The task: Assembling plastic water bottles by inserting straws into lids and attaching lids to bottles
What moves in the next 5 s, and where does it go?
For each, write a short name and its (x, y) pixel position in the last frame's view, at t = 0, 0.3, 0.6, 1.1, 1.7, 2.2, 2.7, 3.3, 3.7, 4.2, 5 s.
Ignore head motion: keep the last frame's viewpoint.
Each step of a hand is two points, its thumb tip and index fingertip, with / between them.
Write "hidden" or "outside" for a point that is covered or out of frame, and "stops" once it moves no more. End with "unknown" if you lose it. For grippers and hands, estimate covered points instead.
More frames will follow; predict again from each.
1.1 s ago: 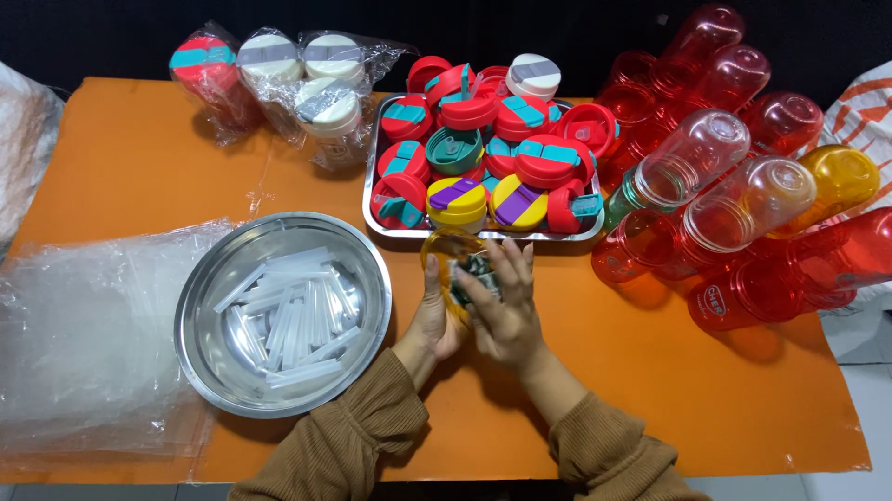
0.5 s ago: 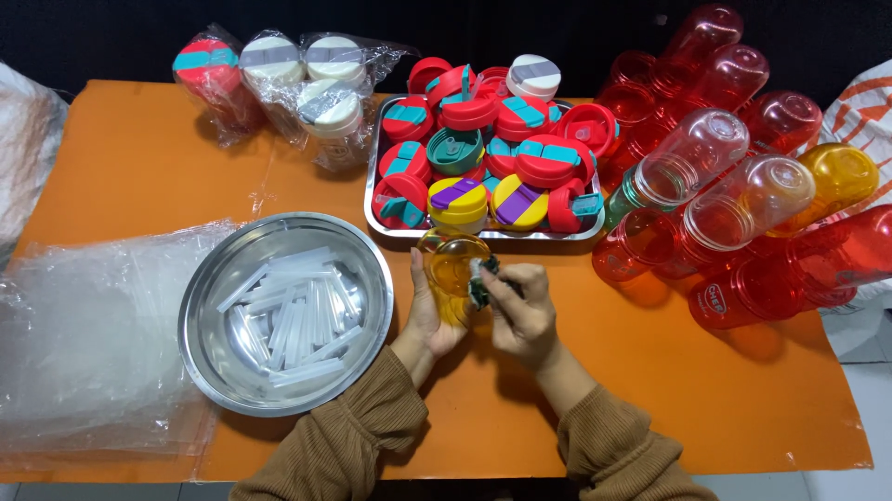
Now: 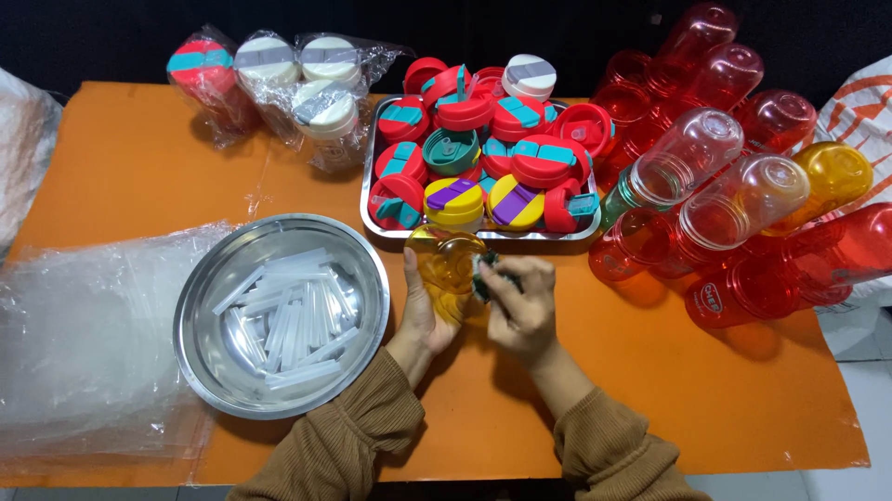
amber plastic bottle: (447, 274) (448, 274) (452, 269) (469, 277) (465, 288) (464, 290) (465, 287) (468, 292) stops
small green and white cloth: (484, 274) (483, 273) (461, 289) (498, 255) (486, 266) (481, 271) (487, 265) (493, 269) (496, 268) (494, 268) (485, 276)
left hand: (409, 243)/(459, 247) (411, 242)/(459, 246) (423, 245)/(461, 251) (465, 279)/(455, 233) (439, 259)/(476, 250) (423, 261)/(474, 251) (420, 259)/(455, 247) (435, 262)/(477, 253) (421, 259)/(479, 255) (427, 266)/(484, 260) (455, 267)/(474, 253)
right hand: (494, 280)/(479, 269) (498, 276)/(478, 269) (477, 296)/(453, 291) (512, 254)/(502, 245) (495, 267)/(484, 263) (493, 274)/(480, 272) (500, 264)/(485, 262) (505, 264)/(490, 263) (506, 263)/(497, 263) (503, 264)/(493, 264) (487, 281)/(482, 274)

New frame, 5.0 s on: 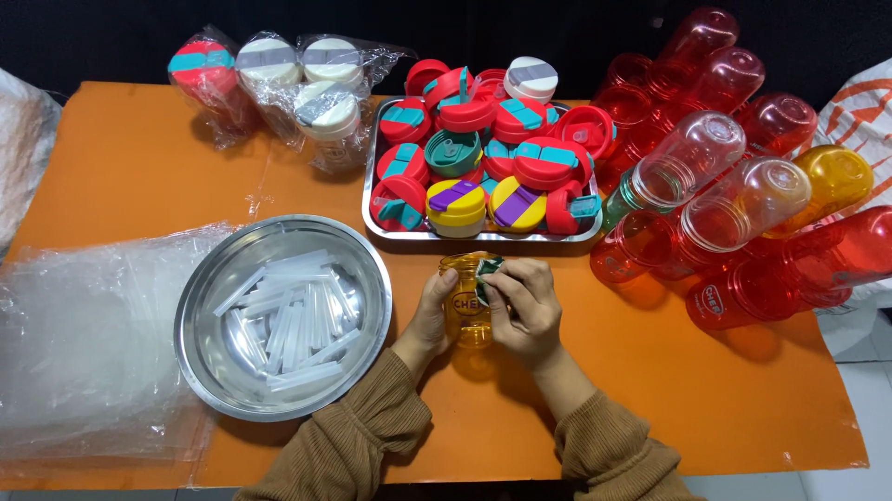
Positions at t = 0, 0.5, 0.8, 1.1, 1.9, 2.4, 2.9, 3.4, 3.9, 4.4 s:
left hand: (456, 269)/(474, 255) (451, 269)/(482, 249) (441, 267)/(464, 239) (459, 266)/(450, 243) (454, 269)/(453, 243) (450, 267)/(446, 246) (422, 256)/(480, 253) (423, 262)/(483, 256) (427, 259)/(473, 247) (428, 265)/(475, 256)
right hand: (489, 283)/(484, 276) (484, 283)/(482, 280) (495, 274)/(491, 269) (471, 282)/(468, 275) (471, 291)/(470, 285) (476, 288)/(475, 280) (506, 270)/(502, 267) (507, 261)/(503, 264) (496, 280)/(497, 274) (503, 278)/(500, 277)

